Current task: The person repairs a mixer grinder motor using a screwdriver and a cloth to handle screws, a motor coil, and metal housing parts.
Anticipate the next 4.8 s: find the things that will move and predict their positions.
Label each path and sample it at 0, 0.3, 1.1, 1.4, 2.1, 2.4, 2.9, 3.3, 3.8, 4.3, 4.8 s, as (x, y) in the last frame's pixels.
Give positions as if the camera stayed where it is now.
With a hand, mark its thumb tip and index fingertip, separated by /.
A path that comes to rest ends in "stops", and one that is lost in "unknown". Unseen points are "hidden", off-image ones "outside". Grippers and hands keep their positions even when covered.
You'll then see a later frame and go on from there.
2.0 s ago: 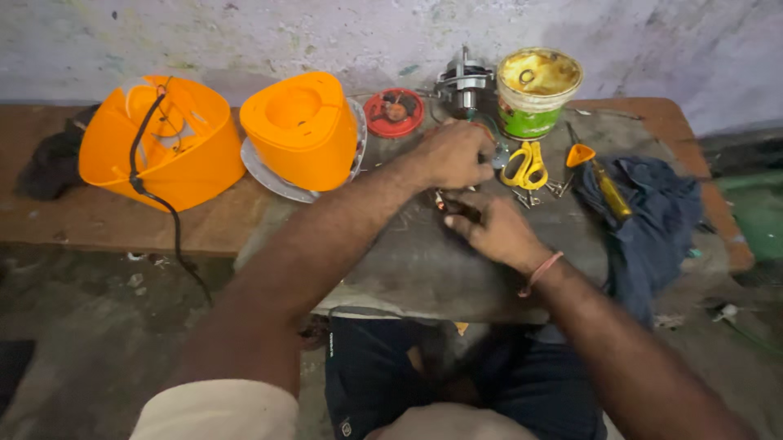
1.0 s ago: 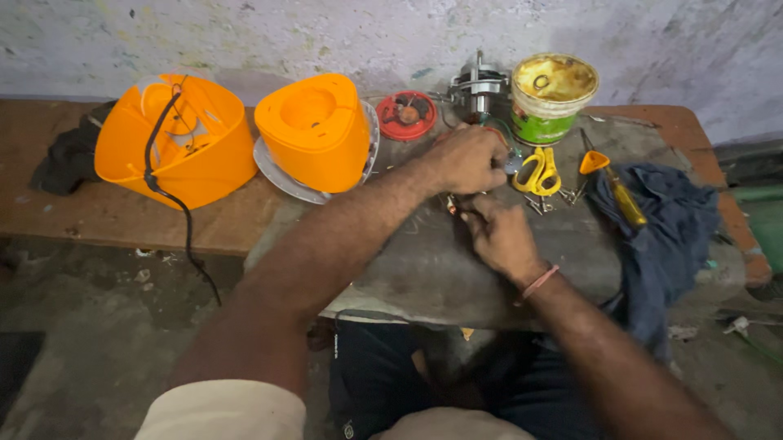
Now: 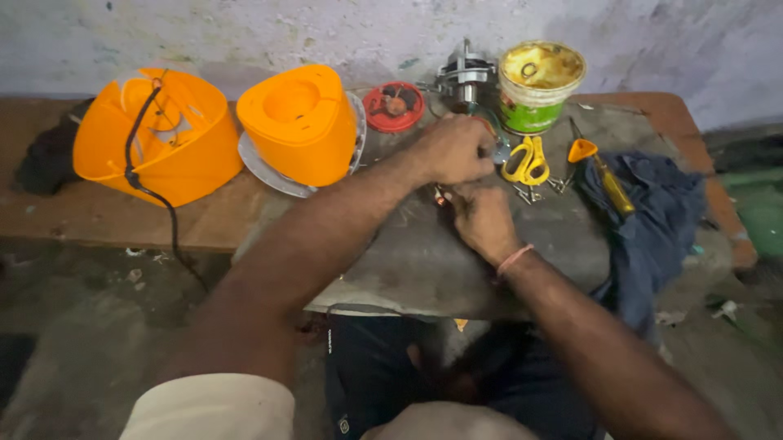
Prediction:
right hand: (456, 199)/(453, 197) (454, 198)/(451, 195) (453, 199)/(448, 193) (449, 198)/(446, 193) (453, 194)/(448, 186) (448, 196)/(448, 191) (446, 198)/(447, 193) (449, 198)/(448, 194) (454, 196)/(451, 190) (490, 192)/(489, 186) (466, 210)/(456, 190)

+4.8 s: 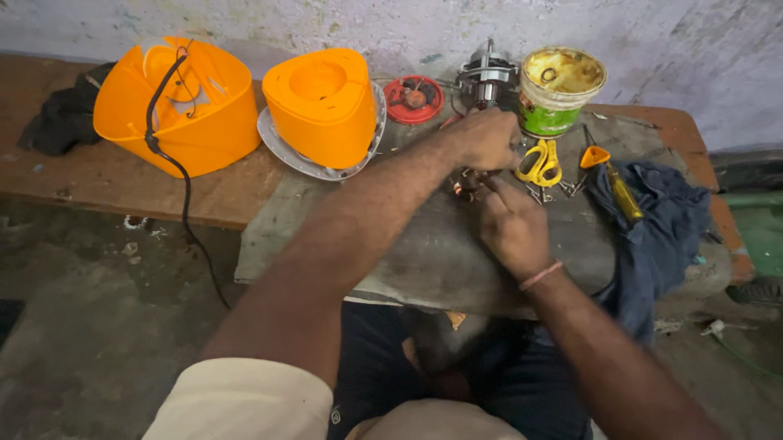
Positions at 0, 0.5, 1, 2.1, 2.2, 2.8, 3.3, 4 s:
left hand: (515, 164)/(498, 153) (516, 164)/(501, 150) (515, 167)/(504, 154) (518, 166)/(514, 146) (517, 164)/(508, 153) stops

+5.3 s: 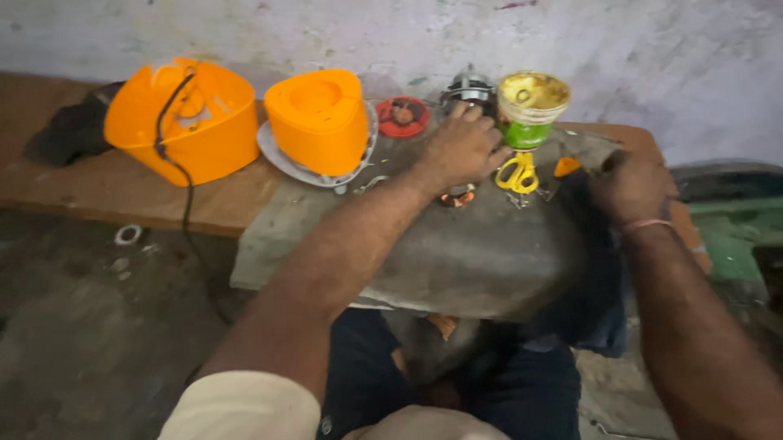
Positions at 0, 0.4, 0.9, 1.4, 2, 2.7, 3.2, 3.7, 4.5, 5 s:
copper-wound motor stator coil: (458, 189) (458, 187) (458, 184) (456, 178) stops
yellow-handled screwdriver: (606, 170) (630, 173) (536, 247) (506, 220) (498, 212) (494, 214) (495, 216) (491, 215) (499, 218) (489, 212)
left hand: (508, 154)/(490, 143) (476, 179)/(471, 158) (473, 208)/(467, 150) (470, 199)/(466, 153) stops
right hand: (589, 168)/(603, 159) (636, 172)/(645, 167) (553, 277)/(545, 251) (516, 242)/(511, 222) (516, 238)/(503, 216) (503, 230)/(499, 216) (506, 237)/(501, 218) (503, 236)/(497, 217) (502, 234)/(497, 219) (498, 237)/(498, 225)

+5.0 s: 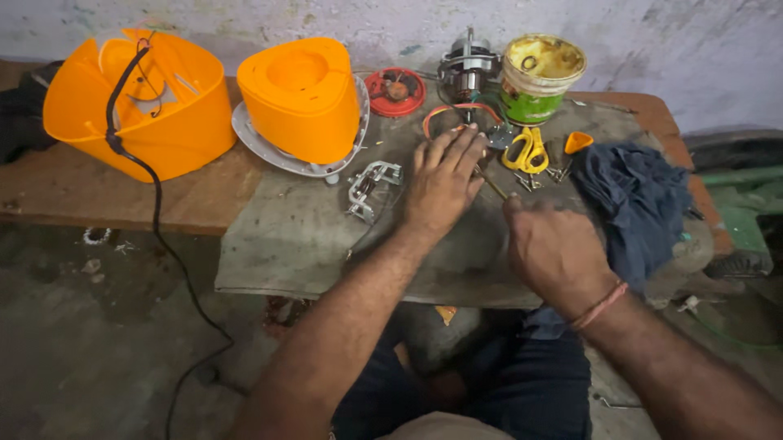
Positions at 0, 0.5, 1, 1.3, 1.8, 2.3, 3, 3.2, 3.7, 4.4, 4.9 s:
yellow-handled screwdriver: (510, 203) (537, 220) (523, 214) (528, 213) (522, 217) (514, 210) (512, 207) (518, 209) (515, 207) (523, 213) (516, 208)
right hand: (523, 232)/(521, 218) (547, 251)/(542, 225) (535, 234)/(527, 216) (537, 230)/(529, 220) (531, 239)/(524, 217) (529, 235)/(526, 219) (526, 234)/(522, 226) (526, 231)/(516, 213) (529, 229)/(522, 221) (530, 227)/(526, 223) (526, 224)/(526, 228)

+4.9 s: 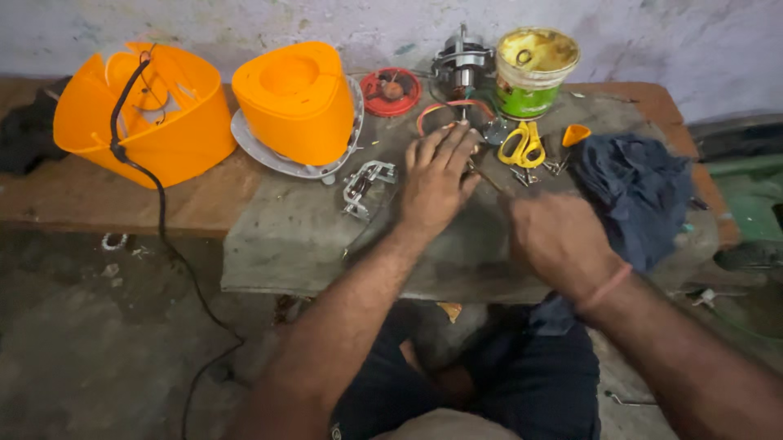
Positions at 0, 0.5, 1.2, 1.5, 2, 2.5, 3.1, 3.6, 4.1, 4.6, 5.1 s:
copper-wound motor stator coil: (467, 154) (469, 153) (468, 153) (469, 152) (455, 145) (451, 157) (453, 158) (455, 155) stops
yellow-handled screwdriver: (509, 199) (515, 205) (513, 205) (516, 205) (613, 206) (545, 124) (508, 110) stops
left hand: (479, 179)/(476, 130) (480, 183)/(476, 132) (477, 183)/(472, 131) (476, 183)/(475, 132) (487, 205)/(475, 162) (488, 209)/(457, 160) (487, 223)/(476, 196) (489, 216)/(473, 193) (488, 202)/(472, 178) (496, 201)/(469, 177) (488, 200)/(471, 176)
right hand: (519, 215)/(520, 219) (524, 224)/(519, 216) (518, 218)/(513, 213) (524, 221)/(516, 213) (618, 248)/(625, 221) (515, 158)/(521, 142) (480, 141)/(477, 138) stops

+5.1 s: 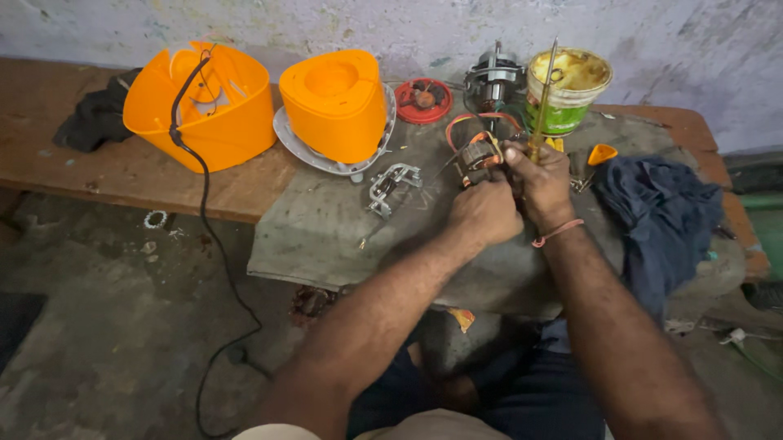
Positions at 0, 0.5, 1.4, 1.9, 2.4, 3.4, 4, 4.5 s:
copper-wound motor stator coil: (480, 159) (491, 165) (478, 177) (477, 181) (477, 181) stops
yellow-handled screwdriver: (541, 119) (540, 124) (550, 192) (519, 240) (510, 233) (515, 230) (504, 223) (511, 224)
left hand: (509, 208)/(494, 184) (491, 147)/(491, 118) (458, 175)/(496, 141) (470, 210)/(498, 142) (466, 203)/(496, 142) stops
right hand: (510, 153)/(507, 146) (512, 155)/(508, 149) (546, 220)/(557, 186) (526, 276)/(523, 246) (519, 263)/(514, 239) (530, 255)/(528, 245) (515, 251)/(514, 233) (518, 256)/(514, 242)

